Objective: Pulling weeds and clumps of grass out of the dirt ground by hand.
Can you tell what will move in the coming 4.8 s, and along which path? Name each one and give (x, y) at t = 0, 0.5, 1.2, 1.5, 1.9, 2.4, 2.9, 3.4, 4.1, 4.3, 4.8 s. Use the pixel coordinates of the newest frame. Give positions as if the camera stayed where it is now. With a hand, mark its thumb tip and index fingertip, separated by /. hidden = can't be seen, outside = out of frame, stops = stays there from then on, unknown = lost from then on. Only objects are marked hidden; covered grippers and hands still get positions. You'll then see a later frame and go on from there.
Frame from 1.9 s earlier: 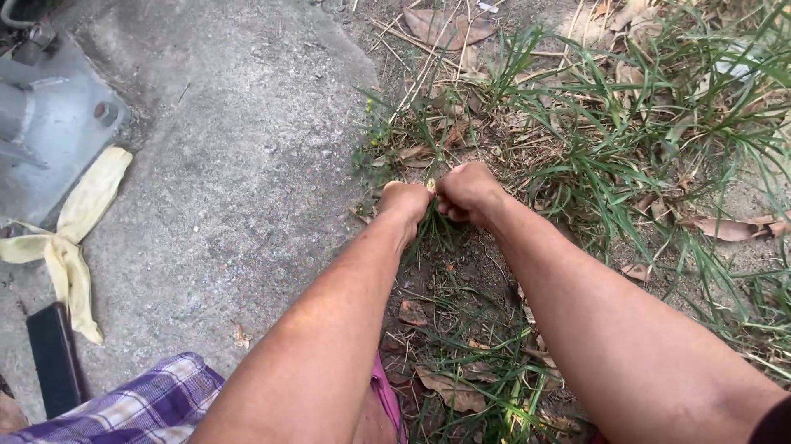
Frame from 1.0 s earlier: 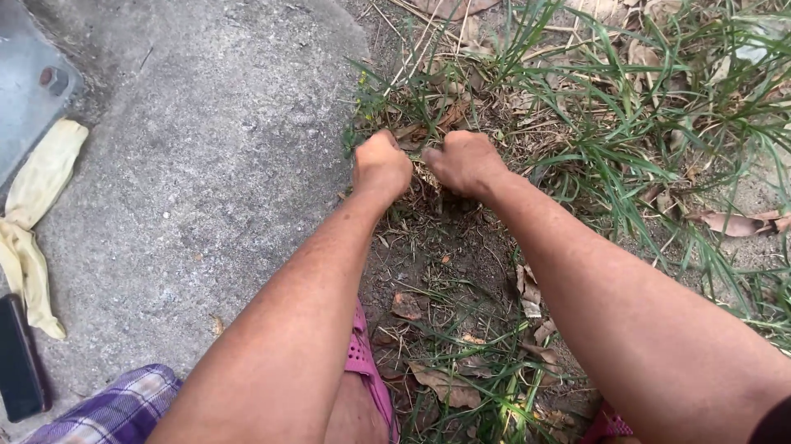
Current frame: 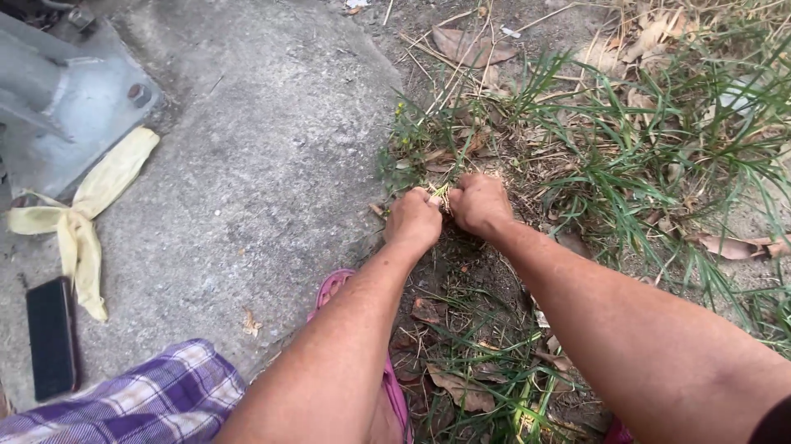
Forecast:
clump of green grass: (441, 194) (434, 190) (453, 192) (446, 198) (458, 253) hidden hidden hidden hidden hidden hidden
left hand: (433, 203)/(429, 202) (426, 194)/(418, 200) (436, 184)/(445, 202) (441, 205)/(448, 217) (474, 257)/(472, 260) (452, 254)/(446, 221) (399, 229)/(394, 205) (400, 215)/(396, 216) (395, 231)/(395, 229) (396, 234)/(397, 232) (405, 262)/(401, 270)
right hand: (451, 196)/(457, 195) (460, 289)/(461, 298) (448, 189)/(449, 187) (446, 193)/(437, 198) (453, 237)/(451, 243) (506, 270)/(501, 267) (417, 223)/(413, 204) (417, 229)/(415, 231) (397, 219)/(404, 228) (397, 219)/(402, 226) (439, 319)/(458, 325)

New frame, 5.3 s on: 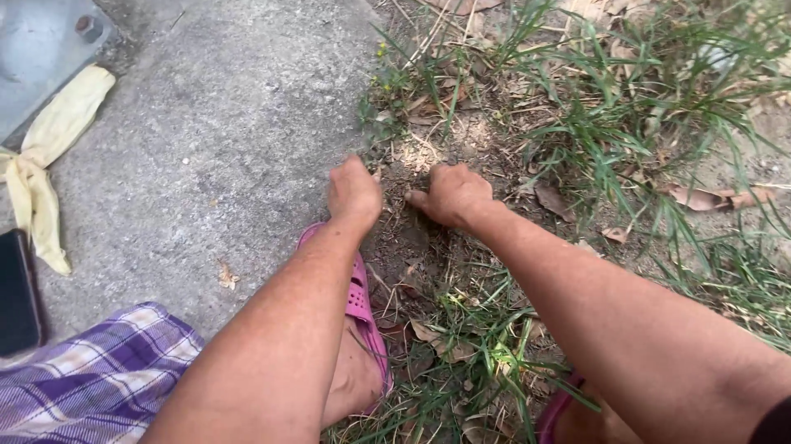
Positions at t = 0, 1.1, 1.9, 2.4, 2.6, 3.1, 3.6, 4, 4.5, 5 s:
thin grass tuft with dry bits: (436, 84) (444, 87) (444, 114) (439, 135) (443, 171) (477, 214) hidden hidden hidden hidden
bunch of dry leaves: hidden hidden hidden hidden hidden hidden hidden hidden (421, 88) (403, 299)
left hand: (375, 180)/(362, 172) (442, 141)/(453, 123) (441, 139)/(440, 132) (436, 179)/(431, 166) (440, 217)/(431, 203) (478, 222)/(477, 198) (432, 113)/(454, 83) (416, 11)/(396, 14) (418, 142)/(418, 129) (406, 265)/(399, 245)
right hand: (410, 198)/(436, 189) (476, 153)/(475, 158) (439, 132)/(456, 140) (425, 162)/(452, 163) (437, 181)/(446, 174) (466, 214)/(469, 216) (443, 179)/(448, 185) (446, 164)/(453, 170) (451, 158)/(454, 165) (458, 162)/(458, 169)

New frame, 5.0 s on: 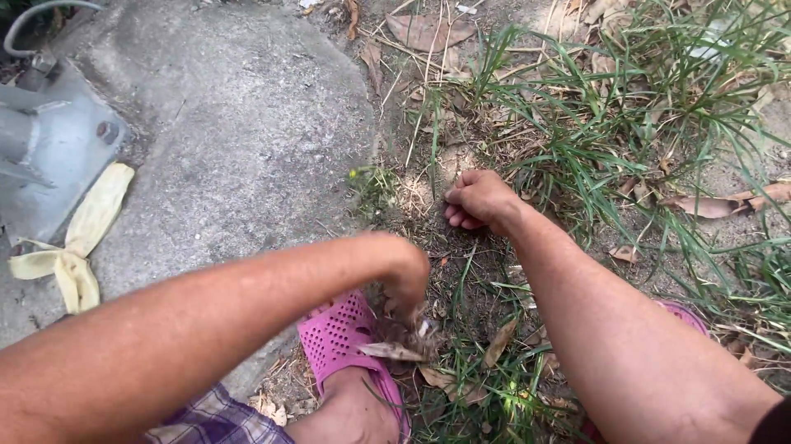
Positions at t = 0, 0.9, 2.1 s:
small weed with yellow flowers: (373, 187) (403, 202) (431, 226)
left hand: (406, 303)/(400, 282) (400, 180)/(397, 185) (407, 257)/(403, 236)
right hand: (449, 192)/(449, 198) (398, 181)/(401, 189) (432, 259)/(429, 249)

